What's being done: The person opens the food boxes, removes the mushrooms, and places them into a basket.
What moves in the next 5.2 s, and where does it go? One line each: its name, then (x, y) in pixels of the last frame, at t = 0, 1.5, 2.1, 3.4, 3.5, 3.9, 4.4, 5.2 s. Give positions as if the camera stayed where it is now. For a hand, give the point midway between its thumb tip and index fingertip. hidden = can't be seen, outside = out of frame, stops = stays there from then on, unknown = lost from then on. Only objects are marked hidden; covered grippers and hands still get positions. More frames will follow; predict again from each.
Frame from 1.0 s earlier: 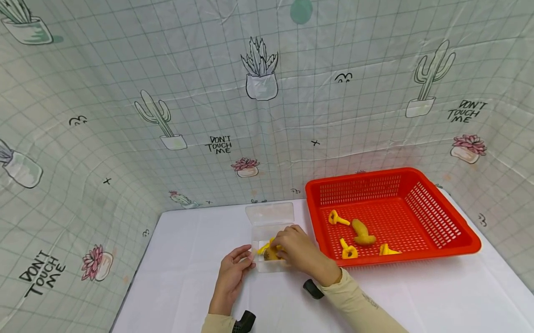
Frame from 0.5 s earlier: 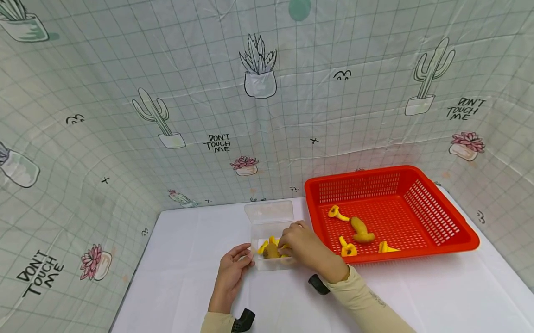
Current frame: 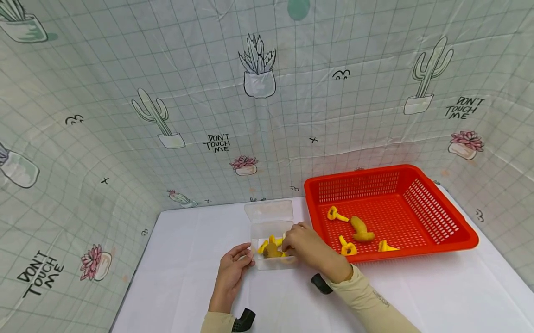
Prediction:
yellow chanterelle mushroom: (281, 243) (327, 225) (350, 235) (341, 212) stops
right hand: (285, 252) (333, 228) (348, 223) (288, 246) (285, 246) (277, 248) (276, 246) (269, 250)

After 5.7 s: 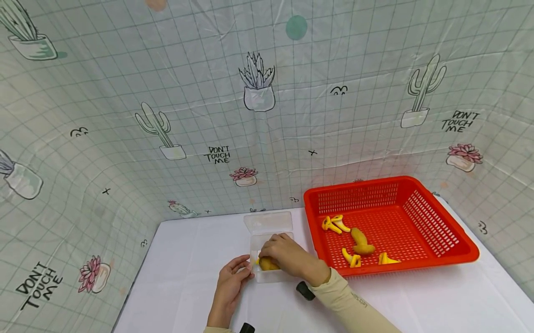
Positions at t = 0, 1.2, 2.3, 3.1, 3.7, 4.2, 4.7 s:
large brown mushroom: (269, 264) (279, 249) (332, 233) (335, 244) (337, 253) stops
right hand: (266, 257) (279, 239) (330, 224) (298, 246) (283, 250) stops

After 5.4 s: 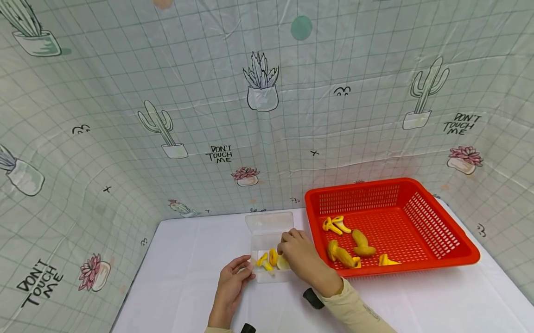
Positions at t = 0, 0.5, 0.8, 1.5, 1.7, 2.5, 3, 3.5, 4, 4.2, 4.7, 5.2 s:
white and yellow mushroom: (284, 261) (282, 258) (294, 249) (318, 243) (324, 240) (335, 233) (344, 240) stops
right hand: (283, 253) (286, 253) (301, 247) (325, 238) (331, 235) (336, 227) (300, 248) (284, 255) (278, 257) (277, 257) stops

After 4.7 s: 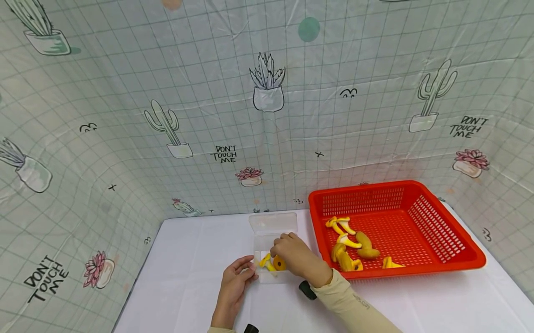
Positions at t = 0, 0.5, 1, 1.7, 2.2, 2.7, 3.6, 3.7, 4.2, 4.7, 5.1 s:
yellow chanterelle mushroom: (279, 263) (279, 263) (278, 265) (278, 263) (277, 249) (301, 245) (353, 237) (355, 238) (365, 232) (377, 225) (377, 225)
right hand: (278, 260) (277, 261) (278, 262) (277, 260) (280, 251) (305, 248) (352, 240) (354, 238) (345, 237) (297, 248) (274, 253)

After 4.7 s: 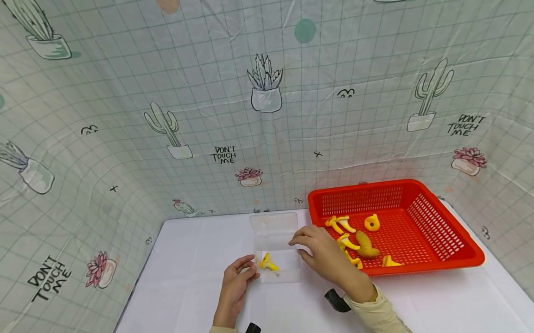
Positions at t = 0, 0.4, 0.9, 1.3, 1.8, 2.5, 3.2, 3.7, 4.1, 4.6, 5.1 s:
yellow chanterelle mushroom: (269, 264) (269, 264) (269, 264) (267, 263) (267, 264) (270, 263) (282, 253) (299, 248) (317, 247) (336, 248) (360, 244)
right hand: (296, 247) (274, 252) (268, 255) (269, 255) (268, 255) (271, 254) (285, 247) (305, 244) (322, 244) (343, 247) (367, 243)

